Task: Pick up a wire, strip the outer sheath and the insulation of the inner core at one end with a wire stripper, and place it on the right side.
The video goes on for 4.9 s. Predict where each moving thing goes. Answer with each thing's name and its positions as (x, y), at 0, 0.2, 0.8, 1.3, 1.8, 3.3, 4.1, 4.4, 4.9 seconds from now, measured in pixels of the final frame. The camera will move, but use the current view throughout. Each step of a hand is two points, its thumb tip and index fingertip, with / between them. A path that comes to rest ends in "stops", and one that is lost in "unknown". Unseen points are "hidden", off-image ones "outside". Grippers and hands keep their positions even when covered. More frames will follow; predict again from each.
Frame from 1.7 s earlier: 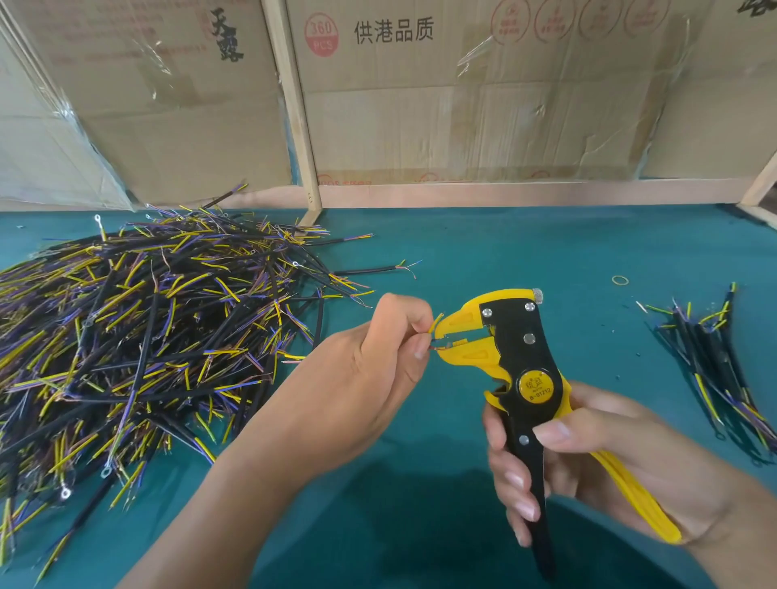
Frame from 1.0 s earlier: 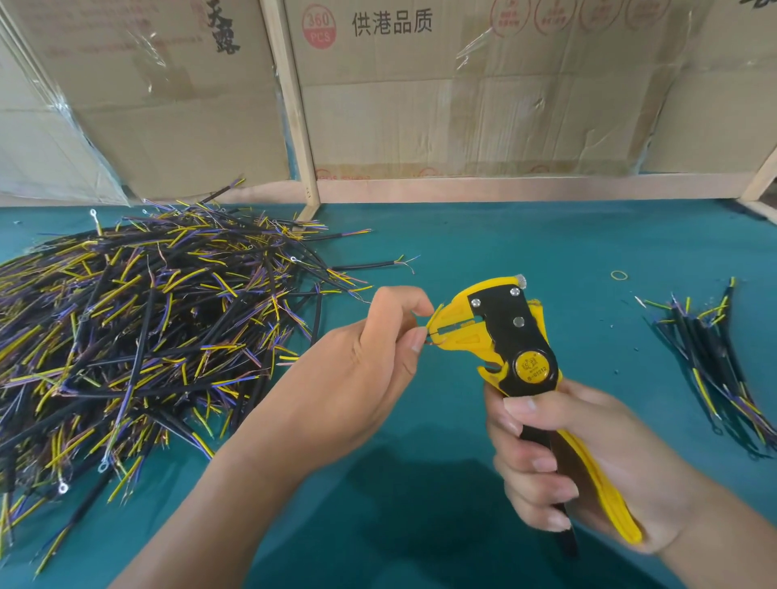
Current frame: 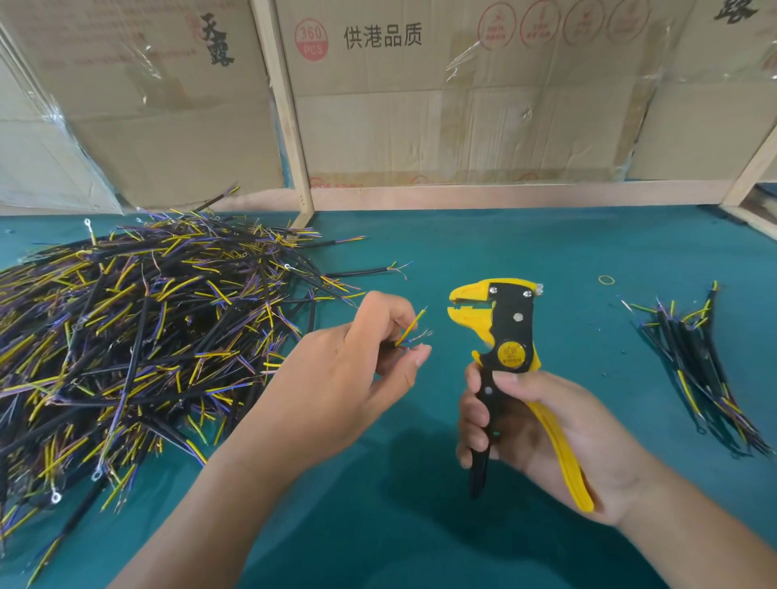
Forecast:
yellow and black wire stripper: (511, 355) (507, 357) (497, 364) (494, 365) (488, 368) (487, 364) stops
black wire with yellow and purple cores: hidden hidden hidden hidden hidden (320, 344) (393, 317) (457, 366) (468, 364)
left hand: (428, 351)/(405, 334) (418, 338)/(408, 332) (424, 346)/(416, 354) (430, 356)/(411, 361) (444, 377)/(428, 328) (537, 262)/(542, 265) (402, 314)/(393, 324) (470, 375)/(453, 378) (467, 378)/(457, 381)
right hand: (487, 386)/(465, 389) (483, 386)/(460, 390) (475, 395)/(455, 402) (474, 392)/(454, 405) (470, 387)/(448, 414) (465, 382)/(448, 406) (466, 378)/(440, 405) stops

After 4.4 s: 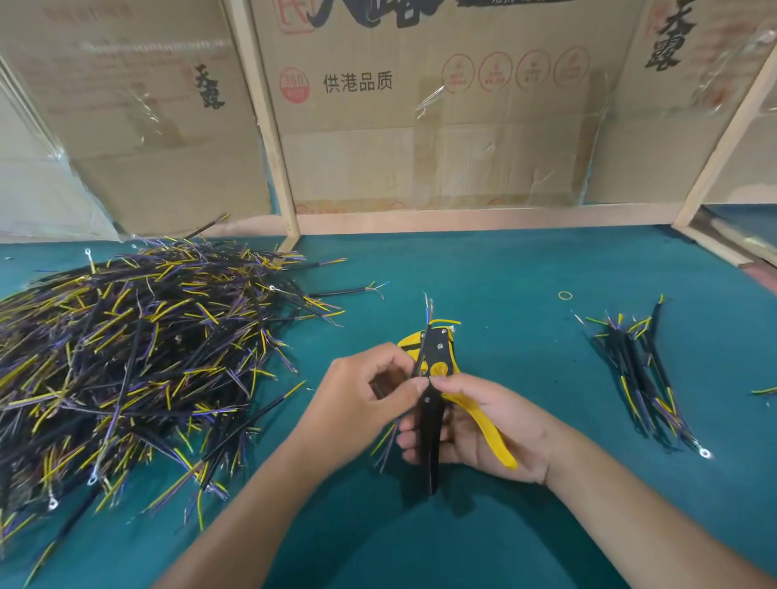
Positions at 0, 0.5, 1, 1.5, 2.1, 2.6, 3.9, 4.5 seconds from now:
yellow and black wire stripper: (439, 372) (438, 371) (444, 365) (462, 346) (467, 348) (466, 349) (480, 340) (465, 351)
black wire with yellow and purple cores: (415, 374) (425, 372) (410, 353) (405, 362) (413, 383) (401, 385) (380, 372) (408, 387)
left hand: (427, 383)/(414, 386) (426, 385)/(418, 388) (401, 348)/(411, 373) (400, 360)/(407, 376) (406, 376)/(408, 396) (411, 380)/(414, 395) (381, 377)/(380, 371) (421, 375)/(417, 387)
right hand: (422, 384)/(400, 411) (423, 381)/(396, 409) (424, 378)/(404, 402) (432, 372)/(418, 366) (429, 381)/(420, 367) (429, 383)/(423, 371) (443, 367)/(437, 357) (420, 384)/(419, 371)

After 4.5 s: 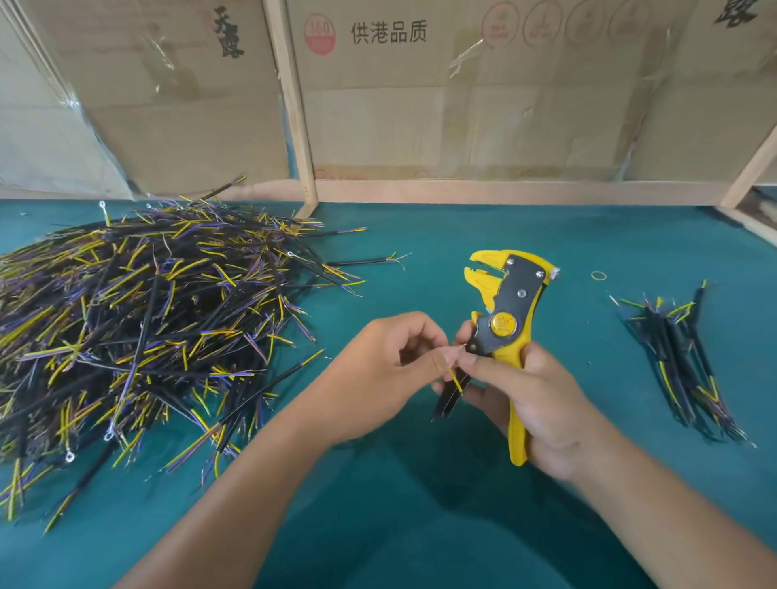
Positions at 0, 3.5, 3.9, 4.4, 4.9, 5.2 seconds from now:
yellow and black wire stripper: (503, 324) hidden hidden hidden hidden (513, 358)
black wire with yellow and purple cores: (439, 359) hidden hidden hidden hidden (419, 343)

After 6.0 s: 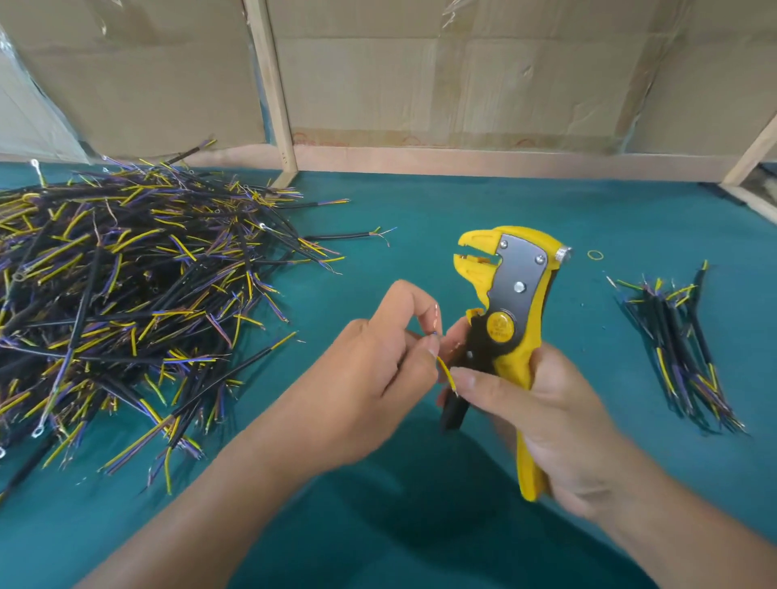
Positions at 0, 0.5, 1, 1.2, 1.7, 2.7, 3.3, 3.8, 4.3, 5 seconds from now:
yellow and black wire stripper: (500, 328) (518, 336) (522, 317) (514, 326) (514, 341) (509, 344) (539, 312) (528, 334) (531, 336) (536, 339)
black wire with yellow and purple cores: (436, 358) (453, 368) (435, 357) (438, 361) (450, 369) (445, 366) (388, 344) (369, 304) (378, 307) (376, 313)
left hand: (437, 343)/(433, 339) (453, 356)/(451, 354) (433, 344)/(433, 342) (436, 343)/(432, 342) (445, 353)/(447, 352) (441, 353)/(442, 354) (430, 333)/(428, 348) (405, 300)/(410, 307) (411, 303)/(417, 312) (414, 312)/(417, 315)
right hand: (456, 383)/(440, 354) (458, 362)/(452, 352) (473, 351)/(468, 335) (464, 381)/(450, 337) (460, 364)/(451, 349) (473, 350)/(464, 341) (499, 357)/(478, 343) (517, 381)/(480, 385) unknown

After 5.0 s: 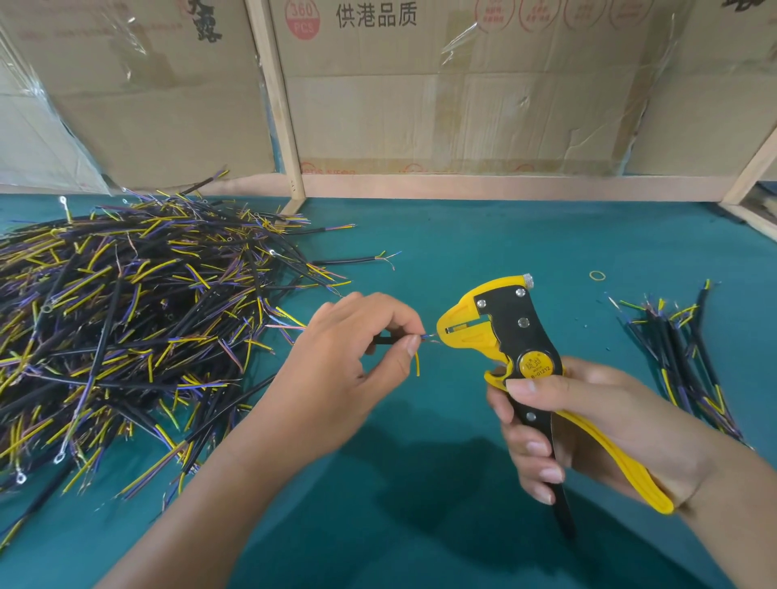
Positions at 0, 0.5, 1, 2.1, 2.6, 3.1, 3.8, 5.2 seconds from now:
yellow and black wire stripper: (535, 366) (543, 351) (539, 338) (487, 382) (493, 385) (499, 388) (484, 386) (482, 383)
black wire with yellow and purple cores: (381, 340) (364, 336) (347, 325) (659, 146) (631, 270) (617, 335) stops
black wire with ring terminal: (240, 398) (240, 398) (240, 398) (240, 398) (240, 398) (240, 398) (304, 379) (364, 387)
left hand: (418, 339)/(421, 341) (397, 334)/(398, 336) (386, 313)/(391, 321) (713, 116)/(724, 136) unknown
right hand: (503, 395)/(504, 421) (138, 524)/(153, 540) (501, 359)/(467, 378) (469, 396)/(452, 432) unknown

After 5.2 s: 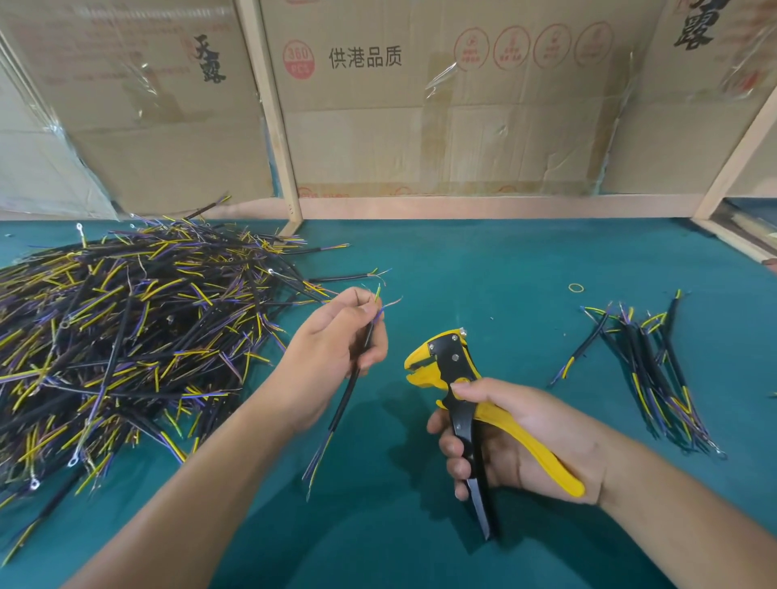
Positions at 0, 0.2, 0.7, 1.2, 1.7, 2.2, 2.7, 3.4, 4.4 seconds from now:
yellow and black wire stripper: (461, 386) (463, 380) (461, 384) (471, 366) (498, 344) (500, 346) (497, 348) (496, 351) (500, 346)
black wire with ring terminal: (350, 386) (361, 393) (337, 413) (367, 395) (418, 399) (416, 403) (404, 403) (388, 401) (356, 385)
left hand: (370, 306)/(372, 322) (375, 317)/(386, 330) (388, 330)/(382, 332) (407, 333)/(409, 339) (445, 374)/(440, 380) (445, 378)/(441, 385) (437, 365)/(431, 376) (424, 353)/(421, 365) (396, 331)/(393, 341)
right hand: (445, 393)/(429, 435) (446, 389)/(427, 426) (445, 393)/(428, 431) (450, 381)/(434, 399) (456, 384)/(454, 367) (460, 382)/(455, 365) (460, 379)/(454, 369) (460, 377)/(454, 365) (471, 375)/(455, 373)

